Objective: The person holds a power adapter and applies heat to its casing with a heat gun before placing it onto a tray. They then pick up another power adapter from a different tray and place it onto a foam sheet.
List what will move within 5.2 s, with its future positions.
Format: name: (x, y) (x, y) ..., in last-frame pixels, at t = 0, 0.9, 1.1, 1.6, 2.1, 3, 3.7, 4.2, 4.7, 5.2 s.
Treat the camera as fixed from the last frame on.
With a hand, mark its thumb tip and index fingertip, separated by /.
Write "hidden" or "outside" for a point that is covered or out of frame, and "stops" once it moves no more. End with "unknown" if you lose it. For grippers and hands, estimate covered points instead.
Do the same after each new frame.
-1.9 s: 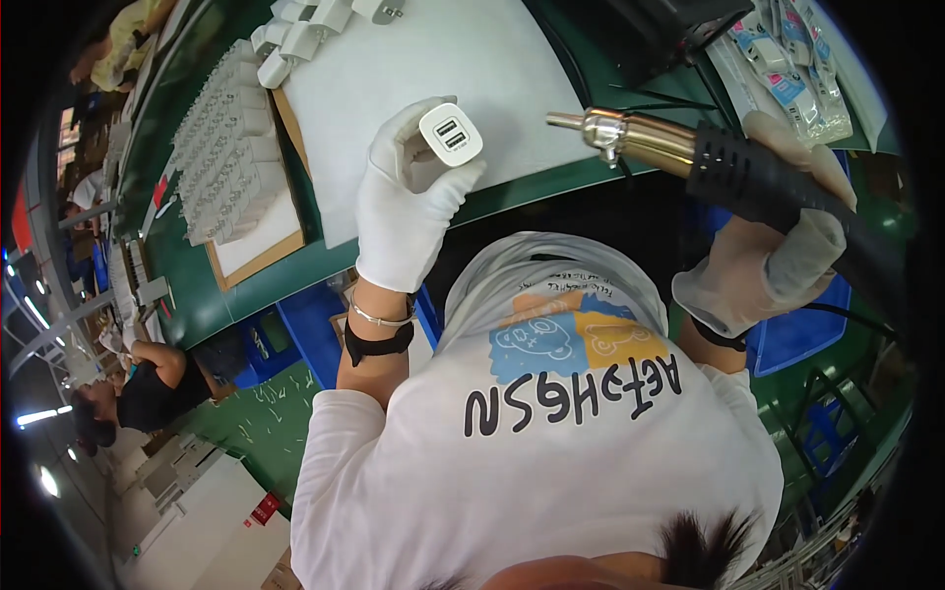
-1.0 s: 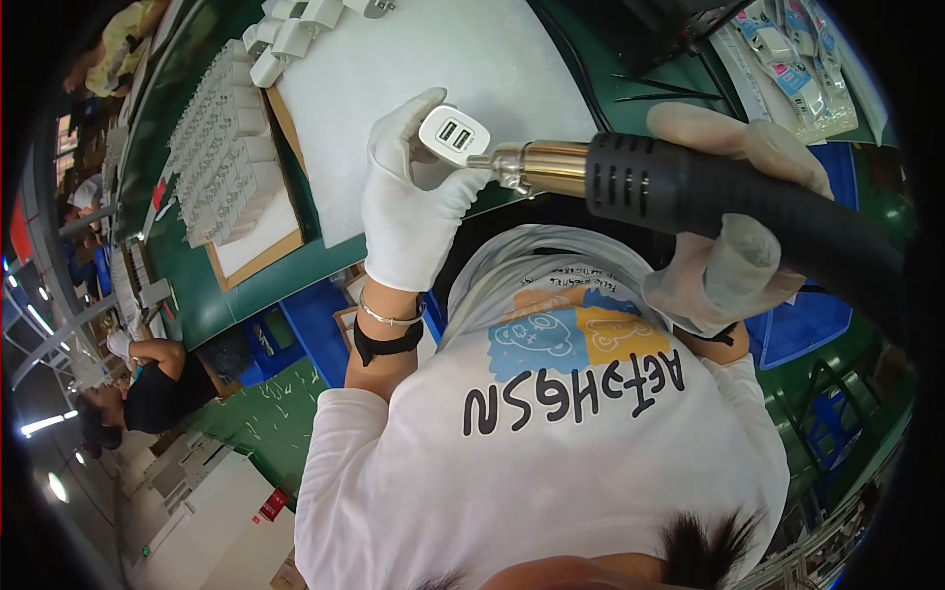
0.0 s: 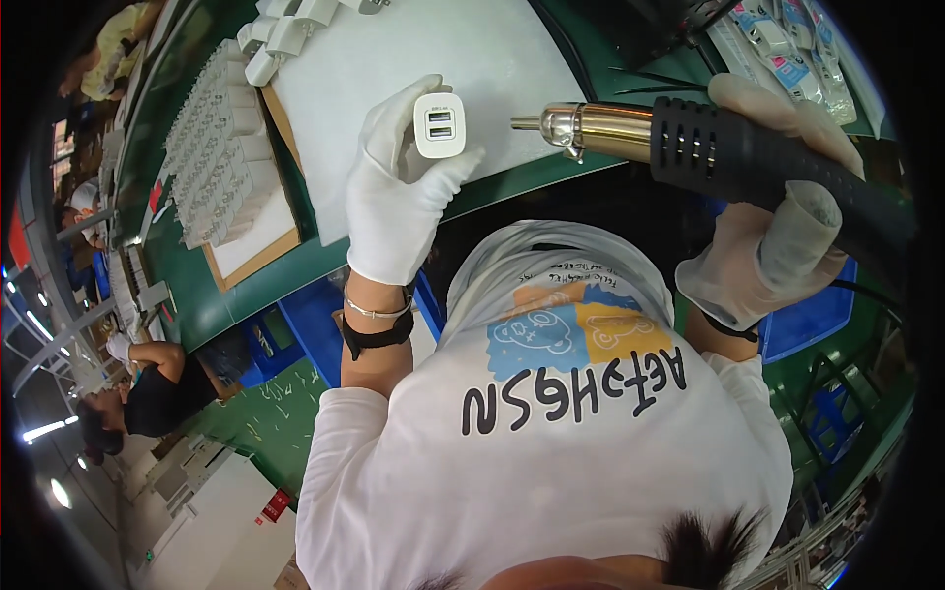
black heat gun with metal nozzle: (716, 152) (642, 141) (637, 142) (669, 141) (637, 139) (643, 144) (632, 120) (644, 142) (635, 131) (651, 167)
white USB power adapter: (439, 125) (437, 127) (437, 129) (435, 129) (431, 128) (427, 128) (420, 129) (415, 130) stops
left hand: (481, 162)/(436, 87) (485, 159)/(433, 93) (482, 159)/(431, 94) (479, 158)/(428, 96) (477, 156)/(423, 99) (473, 154)/(414, 104) unknown
right hand: (820, 211)/(787, 98) (748, 183)/(713, 64) (745, 200)/(705, 78) (778, 190)/(744, 68) (740, 184)/(717, 69) (731, 173)/(716, 74) (734, 152)/(726, 58) (732, 182)/(725, 73) (725, 156)/(719, 56) (708, 224)/(709, 110)

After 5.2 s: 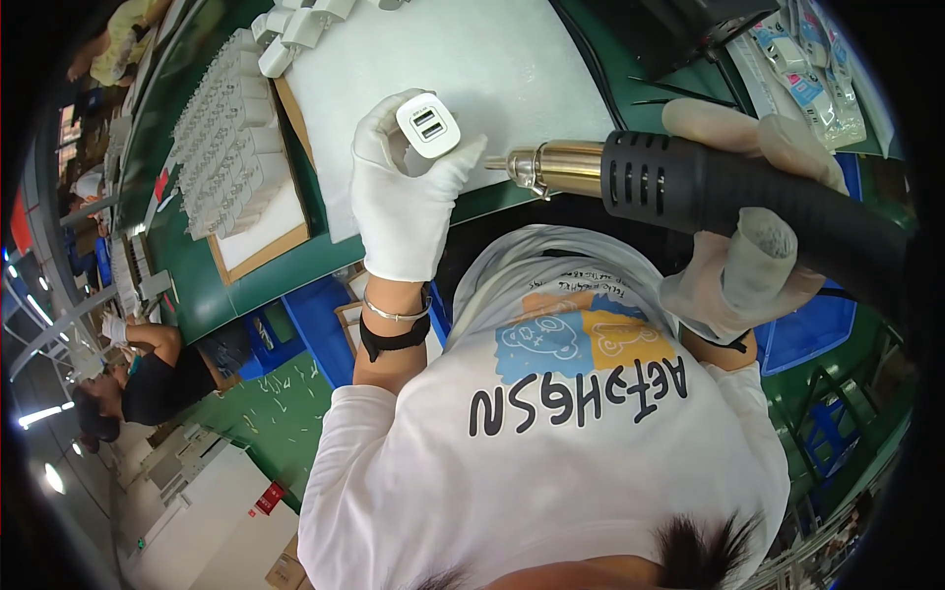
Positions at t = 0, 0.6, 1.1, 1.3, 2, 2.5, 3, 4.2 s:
black heat gun with metal nozzle: (675, 181) (661, 171) (606, 160) (624, 159) (737, 192) (763, 194) (679, 124) (681, 40)
white USB power adapter: (428, 125) (424, 128) (436, 128) (437, 131) (387, 134) (417, 176) (376, 178) (211, 234)
left hand: (481, 147)/(418, 98) (468, 154)/(405, 103) (474, 156)/(415, 107) (477, 156)/(417, 106) (397, 147)/(401, 112) (355, 185)/(439, 140) (417, 188)/(333, 154) (223, 243)/(199, 225)
right hand: (727, 241)/(734, 130) (736, 227)/(741, 108) (688, 210)/(703, 92) (696, 222)/(716, 95) (819, 245)/(792, 139) (841, 258)/(802, 160) (755, 176)/(742, 69) (717, 99)/(754, 39)

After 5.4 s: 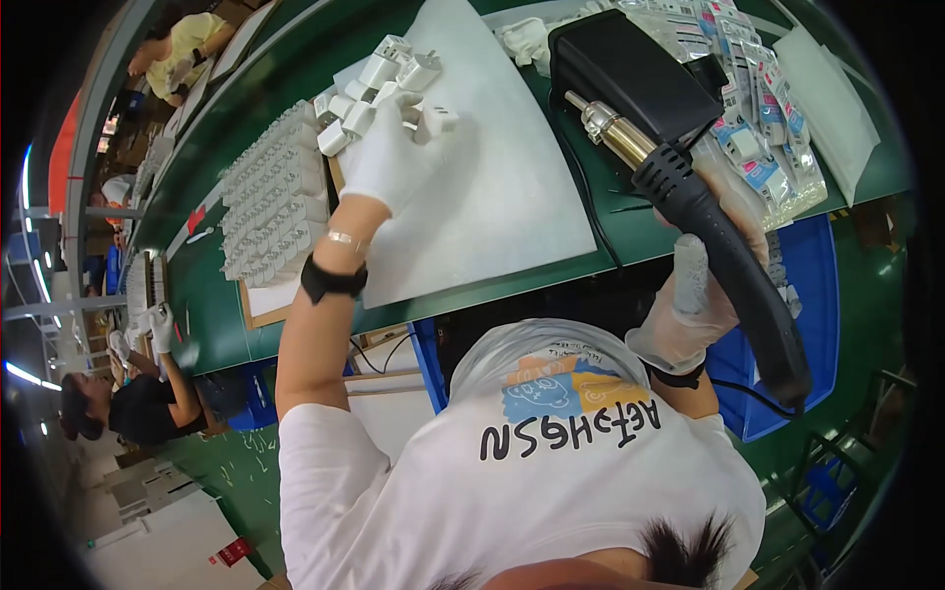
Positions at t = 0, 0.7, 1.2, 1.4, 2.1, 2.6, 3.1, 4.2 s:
black heat gun with metal nozzle: (682, 192) (677, 227) (655, 247) (645, 249) (601, 256) (651, 234) (665, 235) (665, 233)
white USB power adapter: (437, 122) (463, 219) (465, 225) (466, 224) (465, 227) (460, 224) (435, 228) (462, 223)
left hand: (444, 129)/(415, 103) (484, 246)/(451, 197) (496, 250)/(460, 199) (495, 249)/(459, 199) (491, 250)/(452, 205) (485, 245)/(449, 194) (472, 232)/(450, 201) (497, 250)/(463, 191)
right hand: (698, 246)/(724, 191) (724, 257)/(731, 191) (715, 279)/(712, 207) (710, 286)/(705, 210) (668, 301)/(671, 217) (705, 279)/(697, 197) (718, 260)/(704, 193) (720, 259)/(707, 188)

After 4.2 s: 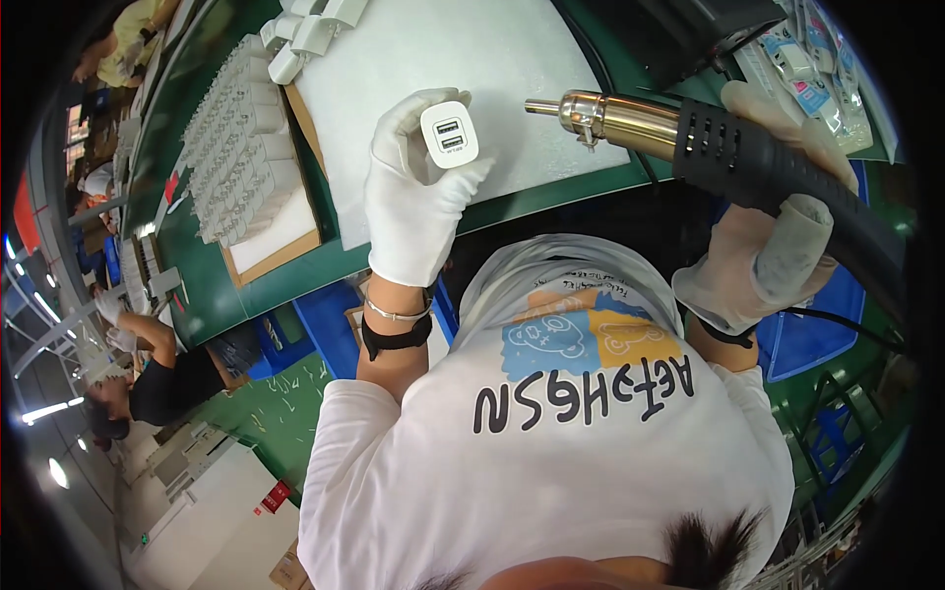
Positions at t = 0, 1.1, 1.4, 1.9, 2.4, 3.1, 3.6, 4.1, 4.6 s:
black heat gun with metal nozzle: (738, 158) (715, 175) (712, 174) (675, 192) (740, 169) (752, 164) (742, 158) (698, 173) (678, 165)
white USB power adapter: (449, 134) (455, 142) (453, 143) (454, 142) (455, 137) (470, 134) (462, 128) (449, 121) (445, 123)
left hand: (498, 164)/(445, 94) (507, 164)/(448, 103) (504, 161)/(444, 100) (499, 161)/(442, 101) (506, 167)/(452, 101) (511, 166)/(465, 96) (505, 160)/(456, 94) (495, 149)/(443, 85) (490, 152)/(437, 87)
right hand: (815, 217)/(793, 109) (787, 235)/(785, 123) (789, 240)/(783, 124) (760, 253)/(755, 128) (818, 233)/(793, 121) (813, 209)/(809, 126) (813, 216)/(793, 114) (772, 234)/(779, 125) (745, 214)/(758, 113)

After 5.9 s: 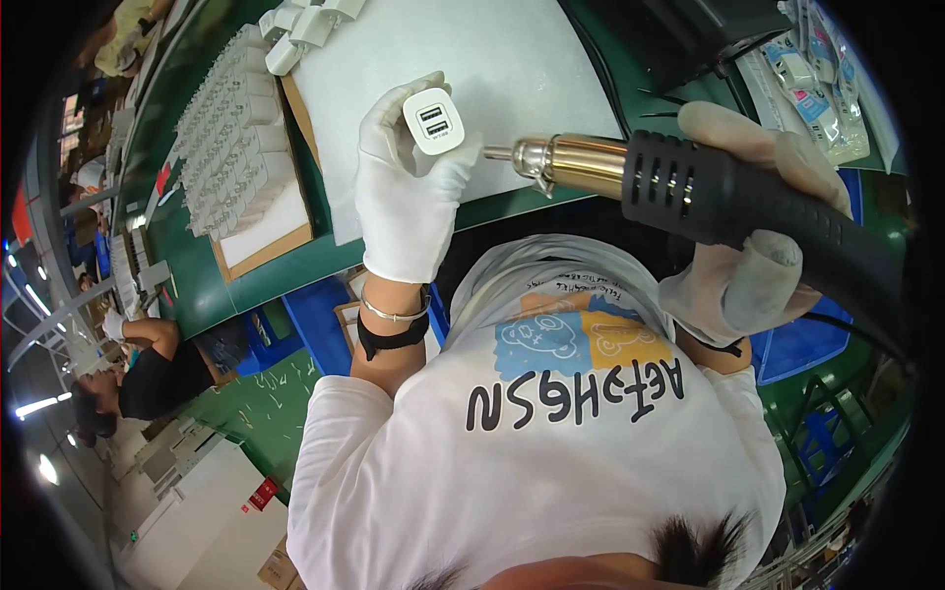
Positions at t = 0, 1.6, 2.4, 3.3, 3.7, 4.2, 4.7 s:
black heat gun with metal nozzle: (694, 190) (655, 193) (773, 171) (748, 182) (723, 162) hidden hidden
white USB power adapter: (434, 121) (430, 127) (402, 113) (421, 118) (442, 121) hidden hidden
left hand: (478, 150)/(425, 85) (480, 145)/(409, 103) (407, 110)/(415, 87) (456, 121)/(415, 86) (482, 150)/(417, 91) unknown
right hand: (764, 253)/(787, 140) (698, 260)/(749, 132) (821, 245)/(818, 130) (802, 237)/(817, 148) (799, 235)/(800, 129) unknown

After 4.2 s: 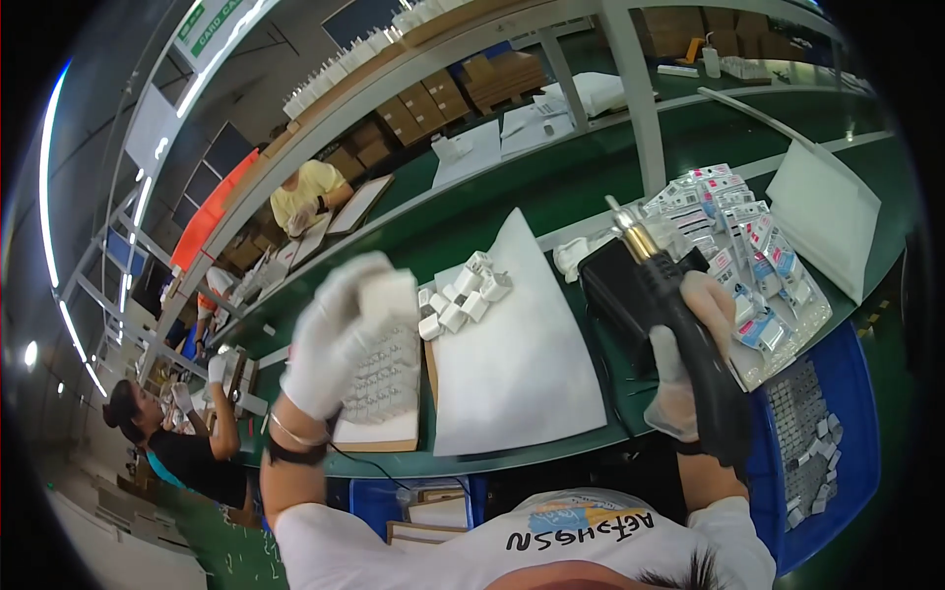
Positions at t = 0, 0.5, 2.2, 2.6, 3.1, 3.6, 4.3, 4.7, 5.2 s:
black heat gun with metal nozzle: (669, 295) (646, 264) (663, 268) (684, 323) (694, 339) (675, 360) (665, 392) (615, 417) (598, 410)
white USB power adapter: (388, 298) outside hidden hidden hidden hidden hidden hidden hidden
white USB power adapter: (496, 286) (496, 286) (496, 286) (493, 281) (520, 367) (515, 366) (517, 403) stops
left hand: (390, 313)/(377, 261) outside unknown
right hand: (657, 330)/(691, 284) (624, 310)/(641, 274) (651, 323)/(681, 261) (663, 395)/(713, 317) (699, 375)/(723, 324) (677, 402)/(703, 343) (686, 404)/(694, 355) (647, 427)/(647, 377) (631, 416)/(630, 375)

